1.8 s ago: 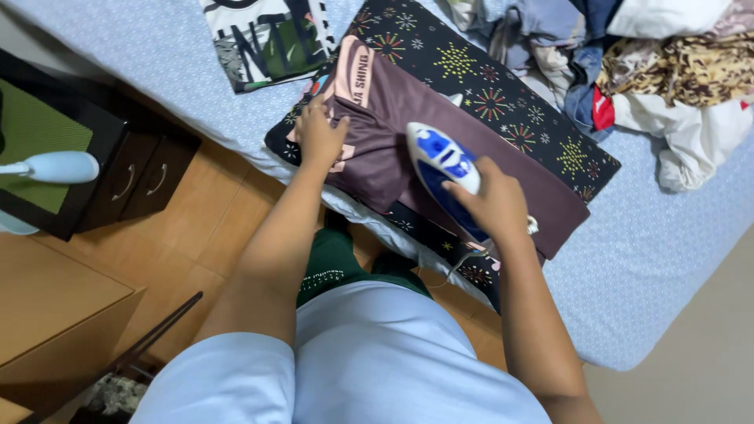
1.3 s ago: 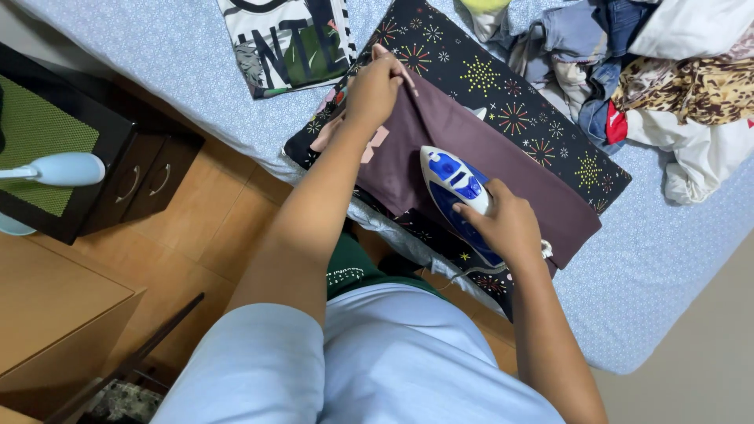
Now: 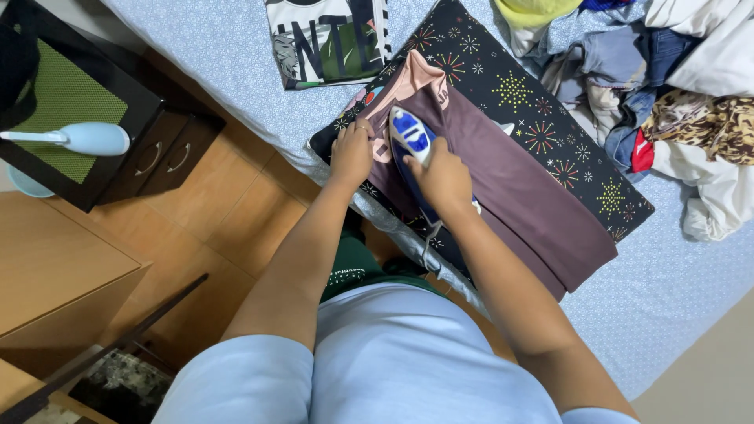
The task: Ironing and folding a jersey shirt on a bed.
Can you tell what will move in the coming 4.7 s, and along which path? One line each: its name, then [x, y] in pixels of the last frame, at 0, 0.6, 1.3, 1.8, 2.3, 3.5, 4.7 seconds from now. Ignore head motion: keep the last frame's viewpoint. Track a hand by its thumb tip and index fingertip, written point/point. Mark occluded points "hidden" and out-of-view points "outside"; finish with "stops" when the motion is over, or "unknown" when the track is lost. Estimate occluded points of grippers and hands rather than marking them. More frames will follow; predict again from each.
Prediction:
blue and white steam iron: [419, 159] [423, 187] [423, 177] [468, 138] [463, 146] [586, 237] [588, 232]
purple jersey with pink 88: [483, 177] [496, 180] [510, 178] [523, 182] [533, 187] [561, 198] [539, 180]
left hand: [374, 145]/[370, 133] [364, 140]/[366, 133] [362, 145]/[363, 136] [362, 148]/[370, 140] [380, 179]/[384, 150] [439, 159]/[444, 151] [433, 128]/[438, 114]
right hand: [406, 160]/[435, 154] [399, 191]/[424, 180] [397, 190]/[415, 179] [445, 131]/[470, 122] [442, 144]/[469, 135] [598, 232]/[604, 242] [455, 195]/[479, 189]

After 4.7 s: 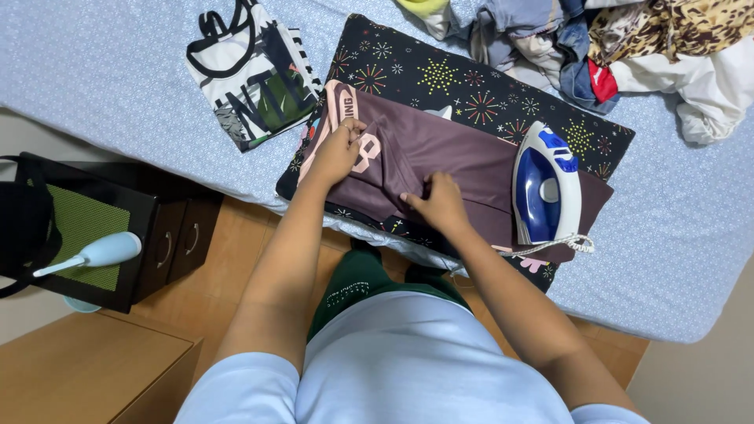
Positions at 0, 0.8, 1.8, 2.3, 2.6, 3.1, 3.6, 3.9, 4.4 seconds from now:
blue and white steam iron: [547, 188] [547, 188] [545, 184] [534, 184] [497, 169] [457, 170] [364, 154] [369, 180] [353, 176]
purple jersey with pink 88: [448, 165] [415, 168] [445, 171] [401, 187] stops
left hand: [361, 143]/[362, 128] [336, 149]/[354, 131] [343, 149]/[347, 119] [498, 201]/[505, 188] [502, 198]/[505, 170] [456, 189]/[450, 168] [341, 180]/[327, 149] [336, 184]/[329, 150] [333, 180]/[329, 151]
right hand: [405, 197]/[429, 183] [427, 128]/[440, 125] [537, 179]/[573, 167] [542, 205]/[547, 187] [506, 200]/[512, 179] [473, 190]/[479, 165] [361, 158]/[384, 144] [367, 176]/[391, 162] [350, 183]/[372, 171]

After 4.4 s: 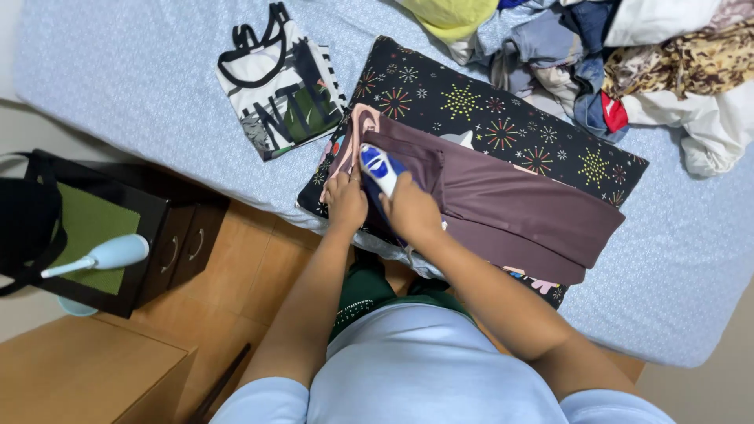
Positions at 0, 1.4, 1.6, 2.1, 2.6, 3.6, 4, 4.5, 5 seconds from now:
blue and white steam iron: [389, 188] [594, 260] [596, 266] [613, 271] [627, 275] [627, 275] [627, 275] [627, 275] [603, 265]
purple jersey with pink 88: [471, 200] [471, 200] [471, 200] [471, 200] [497, 220] [472, 205] [470, 199] [456, 193] [445, 193]
left hand: [360, 192]/[358, 164] [516, 260]/[529, 210] [513, 262]/[526, 210] [507, 265]/[527, 215] [505, 265]/[525, 215] [496, 200]/[489, 180] [508, 199]/[489, 176] [497, 182]/[483, 175] [475, 210]/[473, 197]
right hand: [382, 195]/[404, 185] [580, 261]/[589, 272] [583, 265]/[592, 275] [594, 270]/[608, 273] [545, 250]/[543, 251] [484, 252]/[501, 213] [559, 203]/[563, 188] [558, 191]/[567, 185] [596, 279]/[621, 282]

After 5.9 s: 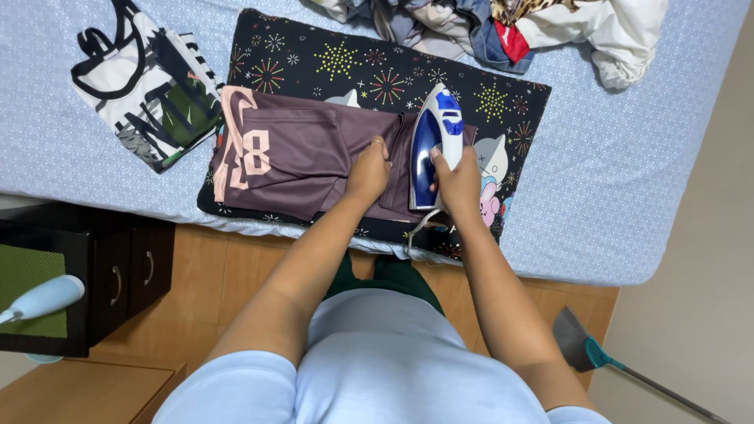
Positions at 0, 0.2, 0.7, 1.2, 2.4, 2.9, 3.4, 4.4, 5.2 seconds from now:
blue and white steam iron: [436, 146] [423, 178] [455, 187] [479, 189] [353, 139] [282, 163] [240, 147] [286, 188] [483, 187]
left hand: [389, 161]/[381, 153] [390, 162]/[382, 152] [388, 162]/[384, 155] [400, 157]/[391, 152] [318, 159]/[295, 120] [297, 151]/[259, 117] [263, 156]/[233, 145] [262, 142]/[247, 134] [417, 194]/[414, 170]
right hand: [432, 151]/[446, 158] [419, 188]/[438, 192] [452, 197]/[470, 202] [480, 191]/[491, 198] [368, 136]/[393, 138] [310, 164]/[333, 151] [263, 141]/[290, 134] [302, 218]/[320, 200] [487, 205]/[506, 203]

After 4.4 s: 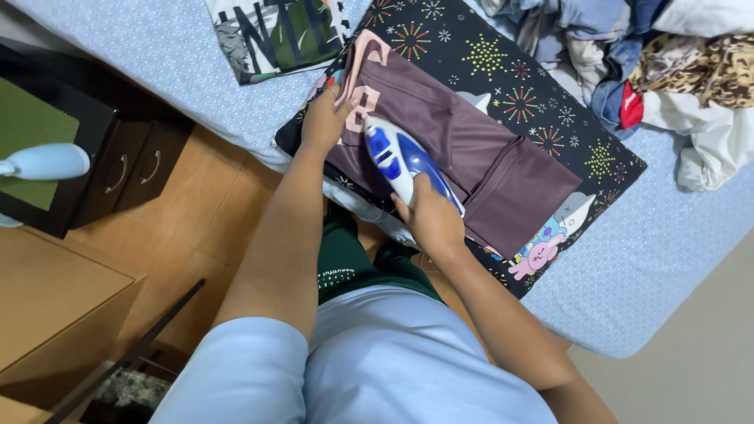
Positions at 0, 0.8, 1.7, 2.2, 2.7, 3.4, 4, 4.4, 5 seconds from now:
blue and white steam iron: [409, 168] [580, 239] [594, 241] [587, 254] [587, 254] [587, 254] [587, 254] [587, 254] [570, 237]
purple jersey with pink 88: [445, 147] [445, 147] [445, 147] [432, 137] [385, 133] [366, 138] [506, 147] [520, 134] [529, 130]
left hand: [352, 103]/[335, 88] [495, 218]/[504, 195] [504, 222]/[531, 201] [478, 210]/[486, 199] [355, 166]/[347, 148] [324, 143]/[287, 124] [489, 95]/[499, 75] [477, 122]/[470, 81] [462, 120]/[472, 77]
right hand: [392, 201]/[416, 190] [563, 253]/[575, 256] [589, 224]/[619, 238] [536, 139]/[547, 128] [394, 87]/[407, 76] [371, 99]/[385, 81] [545, 146]/[553, 148] [528, 167]/[541, 150] [569, 239]/[581, 251]

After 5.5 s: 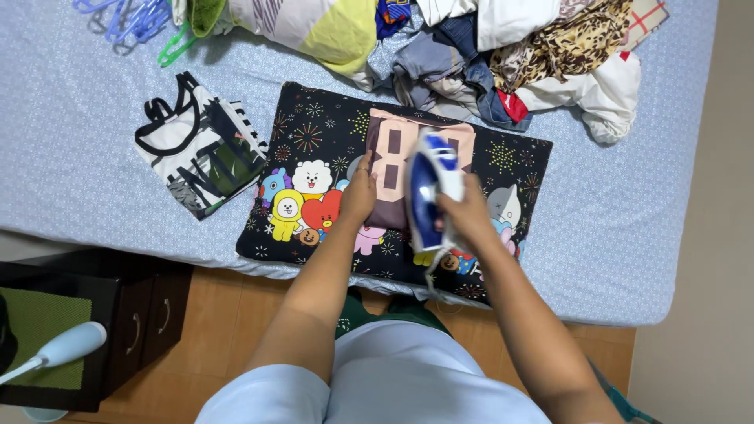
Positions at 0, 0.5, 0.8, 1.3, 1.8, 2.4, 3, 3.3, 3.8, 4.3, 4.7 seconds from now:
blue and white steam iron: [434, 192] [387, 182] [426, 162] [448, 173] [465, 168] [540, 188] [575, 202] [525, 201] [377, 178] [452, 184] [556, 222]
purple jersey with pink 88: [410, 171] [410, 171] [410, 171] [410, 171] [410, 171] [413, 162] [448, 146] [395, 171] [396, 166] [384, 175] [389, 175]
left hand: [374, 175]/[368, 151] [370, 174]/[364, 150] [366, 183]/[371, 153] [359, 184]/[375, 146] [382, 184]/[401, 158] [419, 202]/[429, 178] [381, 143]/[386, 130] [364, 176]/[353, 161] [355, 185]/[333, 159] [353, 186]/[327, 142] [345, 185]/[326, 141]
right hand: [437, 196]/[451, 184] [384, 172]/[408, 172] [425, 153]/[445, 155] [448, 162]/[466, 168] [460, 157]/[477, 165] [538, 182]/[549, 191] [579, 197]/[587, 205] [529, 196]/[543, 200] [368, 166]/[391, 154] [452, 177]/[472, 184] [556, 211]/[571, 222]

